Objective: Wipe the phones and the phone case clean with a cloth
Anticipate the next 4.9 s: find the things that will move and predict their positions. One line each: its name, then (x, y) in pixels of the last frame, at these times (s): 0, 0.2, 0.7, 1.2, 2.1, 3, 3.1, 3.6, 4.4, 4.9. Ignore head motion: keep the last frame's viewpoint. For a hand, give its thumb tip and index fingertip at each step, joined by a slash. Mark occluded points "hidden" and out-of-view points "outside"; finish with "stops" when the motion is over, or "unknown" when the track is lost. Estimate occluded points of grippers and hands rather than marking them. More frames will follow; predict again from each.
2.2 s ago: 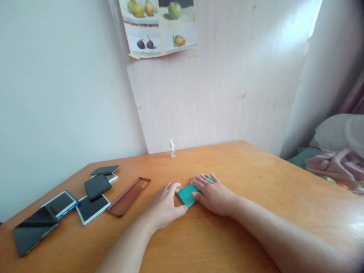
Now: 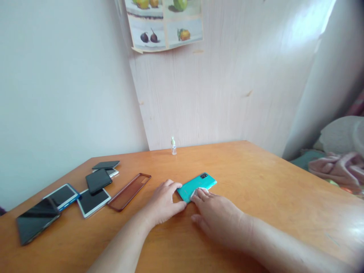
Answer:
teal smartphone: (196, 187) (196, 186) (193, 187) (190, 189) (189, 191) (180, 192) stops
small grey cleaning cloth: (196, 194) (206, 184) (197, 187) (200, 192) (208, 175) (193, 198) (192, 200) (180, 195) (188, 196) (205, 173)
left hand: (184, 203)/(185, 190) (184, 203)/(185, 190) (185, 204)/(186, 190) (186, 205)/(186, 192) (188, 204)/(185, 192) (194, 199)/(190, 191) (192, 195)/(190, 199) (181, 182)/(186, 185) (190, 193)/(188, 189) (184, 186)/(185, 187)
right hand: (194, 216)/(193, 202) (203, 200)/(203, 192) (200, 201)/(195, 196) (200, 186)/(196, 187) (203, 188)/(200, 180) (198, 180)/(196, 179) (198, 180)/(196, 177) (192, 190)/(192, 176) (193, 190)/(191, 187) (208, 174)/(204, 170)

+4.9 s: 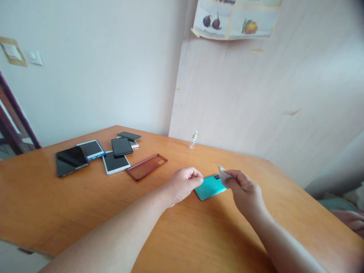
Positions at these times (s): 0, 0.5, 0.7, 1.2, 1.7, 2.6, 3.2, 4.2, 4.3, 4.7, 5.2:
teal smartphone: (211, 187) (209, 184) (208, 185) (206, 184) (209, 183) (205, 185) (213, 182) (208, 177) (209, 177) (212, 180) (217, 178)
small grey cleaning cloth: (225, 176) (201, 181) (221, 176) (220, 189) (197, 181) (210, 175) (208, 174) (212, 176) (218, 173) (214, 172) (230, 173)
left hand: (204, 180)/(203, 182) (203, 200)/(201, 180) (202, 201)/(198, 180) (204, 199)/(194, 185) (201, 197)/(190, 186) (197, 198)/(189, 185) (200, 193)/(197, 179) (200, 180)/(195, 175) (200, 179)/(196, 173) (200, 182)/(201, 178) (200, 183)/(200, 181)
right hand: (229, 178)/(224, 173) (206, 197)/(199, 183) (218, 186)/(214, 178) (220, 181)/(218, 183) (205, 197)/(193, 186) (211, 189)/(205, 177) (210, 187)/(204, 172) (214, 177)/(215, 178) (220, 173)/(220, 175) (216, 175)/(210, 174) (235, 169)/(230, 173)

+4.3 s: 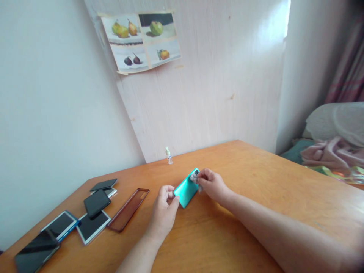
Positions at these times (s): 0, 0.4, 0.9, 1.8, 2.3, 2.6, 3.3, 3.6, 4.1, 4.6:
small grey cleaning cloth: (196, 180) (189, 182) (207, 173) (182, 182) (183, 183) (197, 177) (196, 184) (200, 186) (194, 191) (199, 184)
left hand: (179, 196)/(175, 191) (180, 199)/(180, 195) (181, 200)/(180, 198) (179, 197)/(176, 196) (180, 197)/(177, 196) (180, 197)/(177, 195) (180, 197)/(177, 196) (180, 198)/(178, 193) (187, 210)/(180, 196) (186, 211)/(181, 204)
right hand: (197, 179)/(198, 180) (190, 185)/(187, 186) (208, 168)/(207, 173) (187, 201)/(180, 186) (187, 204)/(181, 184) (191, 198)/(189, 177) (199, 180)/(197, 178) (204, 178)/(198, 173) (198, 189)/(196, 190) (200, 180)/(200, 174)

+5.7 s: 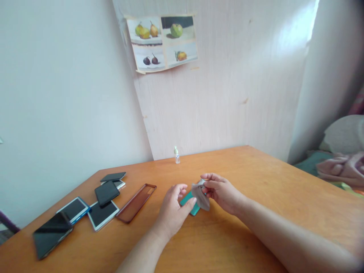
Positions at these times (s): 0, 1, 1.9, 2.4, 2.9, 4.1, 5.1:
teal smartphone: (192, 202) (192, 202) (192, 202) (192, 202) (192, 202) (181, 203) (181, 205)
small grey cleaning cloth: (201, 195) (199, 197) (196, 200) (194, 198) (207, 183) hidden (187, 204)
left hand: (193, 200)/(188, 189) (183, 190)/(180, 184) (191, 196)/(187, 196) (193, 197)/(191, 198) (189, 196)/(185, 193) (195, 214)/(186, 188) (197, 216)/(185, 185)
right hand: (204, 184)/(203, 178) (198, 188)/(203, 198) (197, 194)/(198, 191) (194, 195)/(195, 194) (207, 184)/(202, 183) (190, 216)/(182, 206) (196, 217)/(188, 204)

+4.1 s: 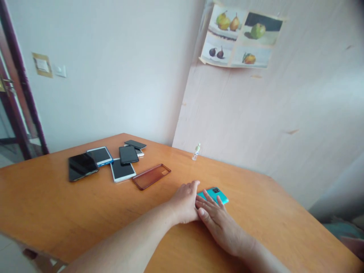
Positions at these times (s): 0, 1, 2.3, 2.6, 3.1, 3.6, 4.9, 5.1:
small grey cleaning cloth: hidden (198, 201) (228, 196) (204, 203) (200, 198) (201, 194) (221, 191) (201, 197)
right hand: (201, 212)/(193, 200) (205, 216)/(198, 200) (224, 209)/(222, 201) (210, 219)/(201, 205) (208, 216)/(199, 201) (208, 208)/(201, 196) (218, 204)/(217, 193) (206, 216)/(197, 201)

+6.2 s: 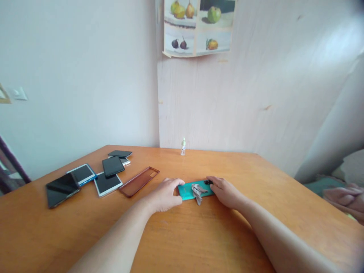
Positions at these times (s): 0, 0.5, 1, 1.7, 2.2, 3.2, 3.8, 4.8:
teal smartphone: (196, 190) (190, 204) (189, 200) (188, 204) (188, 203) (189, 200) (189, 198) (188, 201)
small grey cleaning cloth: (198, 193) (198, 193) (206, 203) (212, 204) (212, 214) (218, 198) (225, 201) (242, 235)
left hand: (179, 199)/(186, 186) (171, 181)/(175, 176) (203, 228)/(196, 204) (203, 232)/(197, 203) (195, 227)/(200, 199) (209, 225)/(202, 197) (217, 230)/(208, 199) outside/(212, 225)
right hand: (212, 186)/(206, 180) (207, 195)/(203, 191) (210, 227)/(194, 199) (207, 229)/(197, 203) (197, 195)/(192, 181) (201, 192)/(192, 180) (203, 192)/(195, 178) (204, 191)/(195, 179)

